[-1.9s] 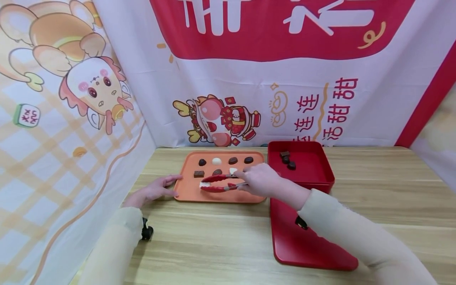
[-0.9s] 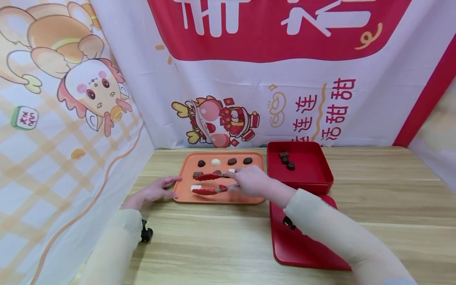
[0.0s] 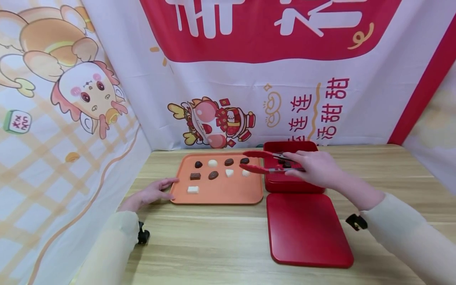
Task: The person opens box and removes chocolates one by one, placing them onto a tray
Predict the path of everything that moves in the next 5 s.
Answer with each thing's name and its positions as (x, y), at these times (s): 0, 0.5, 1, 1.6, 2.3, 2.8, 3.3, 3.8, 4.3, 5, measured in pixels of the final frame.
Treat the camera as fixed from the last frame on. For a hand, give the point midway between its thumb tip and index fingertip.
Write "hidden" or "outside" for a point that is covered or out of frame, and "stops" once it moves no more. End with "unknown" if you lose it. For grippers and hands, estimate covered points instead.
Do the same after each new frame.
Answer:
red kitchen tongs: (276, 162) (311, 160) (320, 160) (316, 163) (316, 164) (319, 160) (314, 158) (293, 165) (272, 174) (244, 177)
dark teardrop chocolate: (286, 166) (286, 166) (286, 166) (286, 166) (286, 165) (289, 160) (280, 156) (257, 166) (237, 177) (214, 185)
right hand: (281, 166) (312, 163) (325, 163) (319, 166) (317, 168) (322, 166) (320, 161) (301, 168) (277, 176) (246, 181)

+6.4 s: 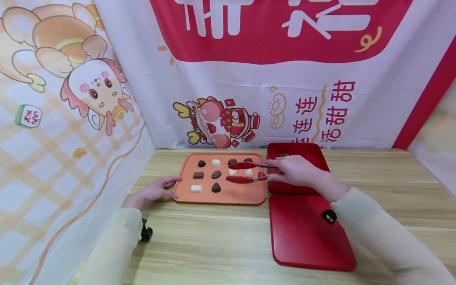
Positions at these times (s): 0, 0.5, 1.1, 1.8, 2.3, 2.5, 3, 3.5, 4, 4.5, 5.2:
red kitchen tongs: (260, 172) (292, 161) (312, 163) (313, 164) (312, 165) (313, 165) (316, 161) (314, 160) (295, 166) (276, 177) (263, 183)
dark round chocolate: (285, 161) (285, 161) (285, 161) (285, 161) (284, 161) (284, 161) (285, 157) (280, 154) (259, 164) (243, 179) (234, 187)
right hand: (263, 173) (297, 163) (317, 167) (316, 170) (314, 170) (314, 169) (319, 166) (318, 163) (300, 169) (280, 181) (265, 186)

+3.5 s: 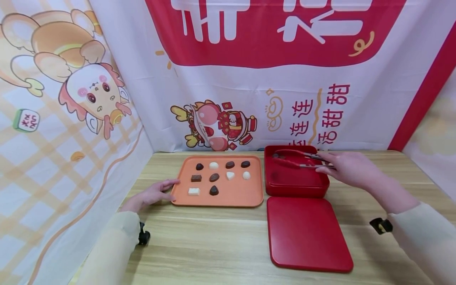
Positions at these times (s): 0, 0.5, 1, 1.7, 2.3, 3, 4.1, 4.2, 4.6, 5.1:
red kitchen tongs: (310, 162) (291, 167) (273, 179) (260, 185) (261, 184) (280, 171) (315, 164) (315, 163) (310, 163) (308, 160)
dark round chocolate: (276, 156) (256, 166) (241, 181) (231, 189) stops
right hand: (314, 164) (296, 171) (277, 183) (263, 188) (264, 187) (285, 174) (319, 168) (319, 167) (313, 165) (309, 163)

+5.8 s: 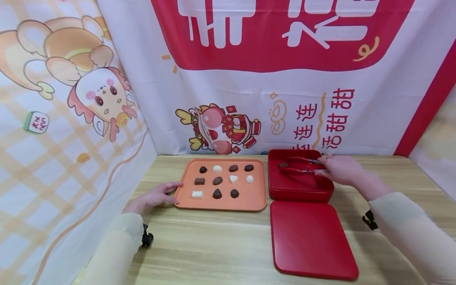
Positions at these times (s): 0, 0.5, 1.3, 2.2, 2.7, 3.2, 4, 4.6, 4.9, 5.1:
red kitchen tongs: (312, 167) (311, 169) (315, 165) (297, 180) (287, 188) (284, 194) (283, 198) (289, 198) (315, 186) (333, 182)
brown rectangular chocolate: (284, 165) (281, 167) (282, 160) (260, 178) (250, 188) (249, 192) stops
right hand: (314, 170) (314, 174) (319, 169) (302, 183) (290, 192) (285, 200) (284, 205) (292, 202) (319, 193) (337, 189)

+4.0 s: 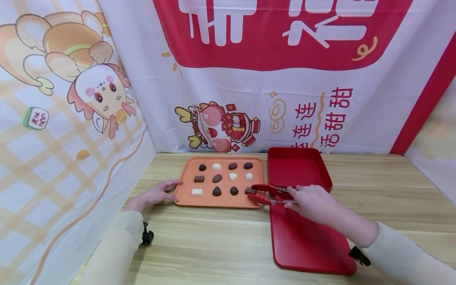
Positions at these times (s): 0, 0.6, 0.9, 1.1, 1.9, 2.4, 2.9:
red kitchen tongs: (283, 196) (289, 196) (314, 184) (332, 180) (377, 177) (372, 183) (374, 192)
right hand: (283, 202) (292, 199) (319, 190) (336, 186) (373, 182) (371, 187) (376, 202)

